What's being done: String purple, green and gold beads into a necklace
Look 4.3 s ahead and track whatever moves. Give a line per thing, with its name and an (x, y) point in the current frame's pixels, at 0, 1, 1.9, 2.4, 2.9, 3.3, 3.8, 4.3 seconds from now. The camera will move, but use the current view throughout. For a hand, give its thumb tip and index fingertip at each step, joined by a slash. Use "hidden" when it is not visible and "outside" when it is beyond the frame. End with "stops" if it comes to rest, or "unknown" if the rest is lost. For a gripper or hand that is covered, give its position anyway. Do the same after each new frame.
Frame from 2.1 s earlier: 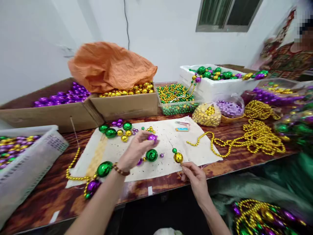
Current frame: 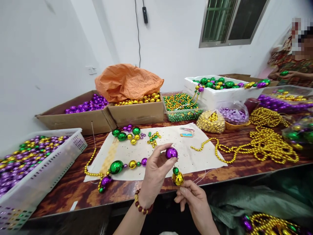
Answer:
long beading needle with thread: (174, 164) (172, 149) (172, 141) (167, 145) (170, 146) (171, 147) (184, 168) hidden
medium gold bead: (178, 178) (179, 174) (181, 160) (180, 163) (183, 165) (184, 165) (184, 161) hidden
small green bead: (176, 170) (177, 167) (177, 154) (175, 157) (179, 159) (179, 159) (182, 154) hidden
medium purple bead: (171, 154) (174, 157) (174, 146) (170, 150) (173, 151) (174, 152) (181, 146) (193, 151)
left hand: (175, 159)/(172, 145) (176, 159)/(175, 150) (151, 142)/(150, 141) (163, 137)/(166, 135) (165, 138)/(167, 136) (166, 138)/(168, 136) (178, 138)/(181, 138) (198, 151)/(200, 145)
right hand: (182, 187)/(180, 190) (183, 184)/(183, 187) (184, 166)/(184, 168) (186, 169)/(185, 172) (190, 172)/(188, 175) (191, 173)/(189, 177) (185, 168)/(185, 171) (199, 151)/(198, 149)

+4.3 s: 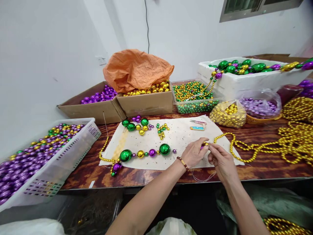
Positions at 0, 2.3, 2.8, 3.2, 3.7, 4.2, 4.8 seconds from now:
long beading needle with thread: hidden hidden (245, 135) (240, 142) (199, 152) (195, 163) (194, 161)
medium purple bead: (203, 145) hidden (186, 147) stops
large green oval bead: (144, 122) (144, 122) (144, 121) (155, 124) (181, 132) (182, 132) (187, 136)
left hand: (210, 147)/(212, 139) (194, 149)/(194, 148) (147, 117)/(142, 116) unknown

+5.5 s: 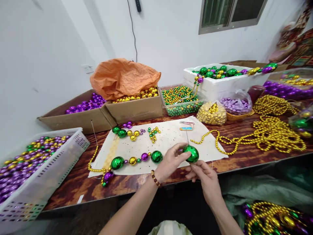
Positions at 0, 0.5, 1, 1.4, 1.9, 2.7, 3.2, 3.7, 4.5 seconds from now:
long beading needle with thread: (188, 139) (185, 141) (179, 141) (179, 142) (180, 142) (177, 146) (183, 142) (187, 135) (185, 135)
large green oval bead: (191, 154) (189, 154) (184, 155) (185, 155) (184, 154) (185, 159) (189, 154) (193, 151) (191, 147)
small light purple bead: (142, 131) (142, 131) (142, 131) hidden hidden (171, 134) (184, 143) (189, 140) (187, 138)
left hand: (186, 150)/(187, 143) (154, 142)/(155, 140) (153, 141)/(154, 141) (144, 132)/(145, 133) (152, 130)/(154, 130) (169, 133)/(172, 133) (184, 140)/(186, 139) (167, 132)/(168, 131) (136, 124)/(135, 122)
right hand: (194, 165)/(191, 165) (192, 164)/(191, 166) (188, 165)/(187, 167) (189, 165)/(187, 167) (189, 164)/(187, 166) (192, 170)/(191, 172) (194, 165)/(192, 165) (198, 160)/(197, 161) (195, 155)/(194, 158)

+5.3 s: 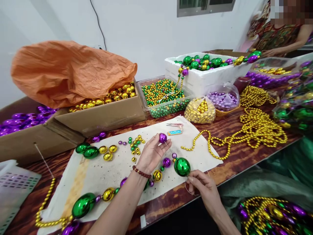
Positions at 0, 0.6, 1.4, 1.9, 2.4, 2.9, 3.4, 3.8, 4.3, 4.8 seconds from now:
long beading needle with thread: (171, 150) (171, 150) (172, 149) (177, 142) (179, 138) (168, 132) (167, 125) (154, 128) (148, 131) (148, 149)
large green oval bead: (182, 166) (183, 166) (183, 166) (186, 156) (188, 151) (174, 147) (175, 147) stops
small light purple bead: (175, 155) (175, 156) (176, 155) (180, 146) (183, 145) (171, 139) hidden hidden hidden hidden
medium purple bead: (163, 138) (161, 137) (163, 137) (169, 148) (169, 134) (158, 127) (148, 143) (152, 146) (146, 150) (131, 147)
left hand: (159, 135)/(162, 136) (159, 135)/(161, 134) (158, 134)/(163, 136) (172, 140)/(174, 140) (179, 130)/(177, 133) (167, 122)/(167, 124) (149, 136)/(153, 135) (151, 138)/(157, 142) (147, 142)/(151, 145) (131, 141)/(137, 141)
right hand: (190, 177)/(189, 182) (191, 176)/(189, 182) (192, 175)/(190, 181) (194, 166)/(192, 168) (195, 159)/(193, 159) (175, 145)/(171, 140) (167, 145)/(166, 146) (160, 147)/(159, 150) (155, 149)/(156, 152) (157, 157)/(155, 156)

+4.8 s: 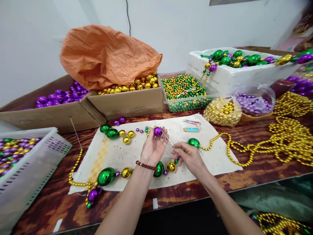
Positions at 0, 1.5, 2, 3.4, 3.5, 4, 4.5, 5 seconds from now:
long beading needle with thread: (168, 138) (174, 142) (175, 115) (171, 123) (170, 123) (170, 118) (167, 122) (165, 124)
medium purple bead: (158, 132) (170, 133) (179, 128) (176, 135) (176, 135) (176, 132) (173, 135) (172, 137)
left hand: (153, 128)/(159, 129) (169, 131)/(171, 126) (124, 120)/(125, 119) (146, 129)/(147, 129) (146, 129)/(147, 129) (145, 128)/(148, 127) (139, 130)/(142, 131) (139, 132)/(143, 133)
right hand: (176, 148)/(173, 146) (179, 144)/(176, 147) (182, 138)/(180, 137) (180, 141)/(178, 142) (180, 142)/(179, 143) (179, 140)/(178, 141) (177, 143)/(176, 144) (176, 143)/(175, 145)

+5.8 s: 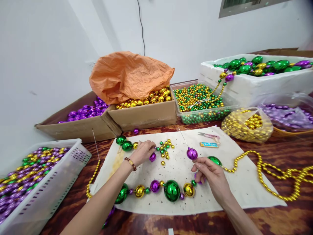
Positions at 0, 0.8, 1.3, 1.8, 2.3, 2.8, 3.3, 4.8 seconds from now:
long beading needle with thread: (184, 139) (181, 142) (179, 144) (180, 140) (179, 143) (185, 143) (180, 135) (181, 153)
medium purple bead: (192, 154) (190, 156) (188, 158) (189, 155) (189, 158) (193, 156) (189, 150) (194, 165)
medium purple bead: (136, 131) (142, 138) (145, 143) hidden hidden hidden (148, 144) (148, 144)
medium gold bead: (140, 154) (140, 154) (135, 163) (142, 175) (145, 176) (145, 176) (145, 176) hidden
left hand: (155, 149)/(157, 149) (139, 132)/(140, 131) (149, 145)/(150, 143) (152, 149)/(154, 147) (158, 150)/(159, 149) (158, 151)/(159, 150) (158, 153)/(159, 153) (167, 139)/(172, 137)
right hand: (197, 162)/(195, 164) (195, 164)/(193, 166) (195, 167)/(192, 167) (194, 165)/(192, 165) (196, 166)/(194, 168) (199, 163)/(198, 165) (196, 159)/(194, 160) (204, 173)/(201, 173)

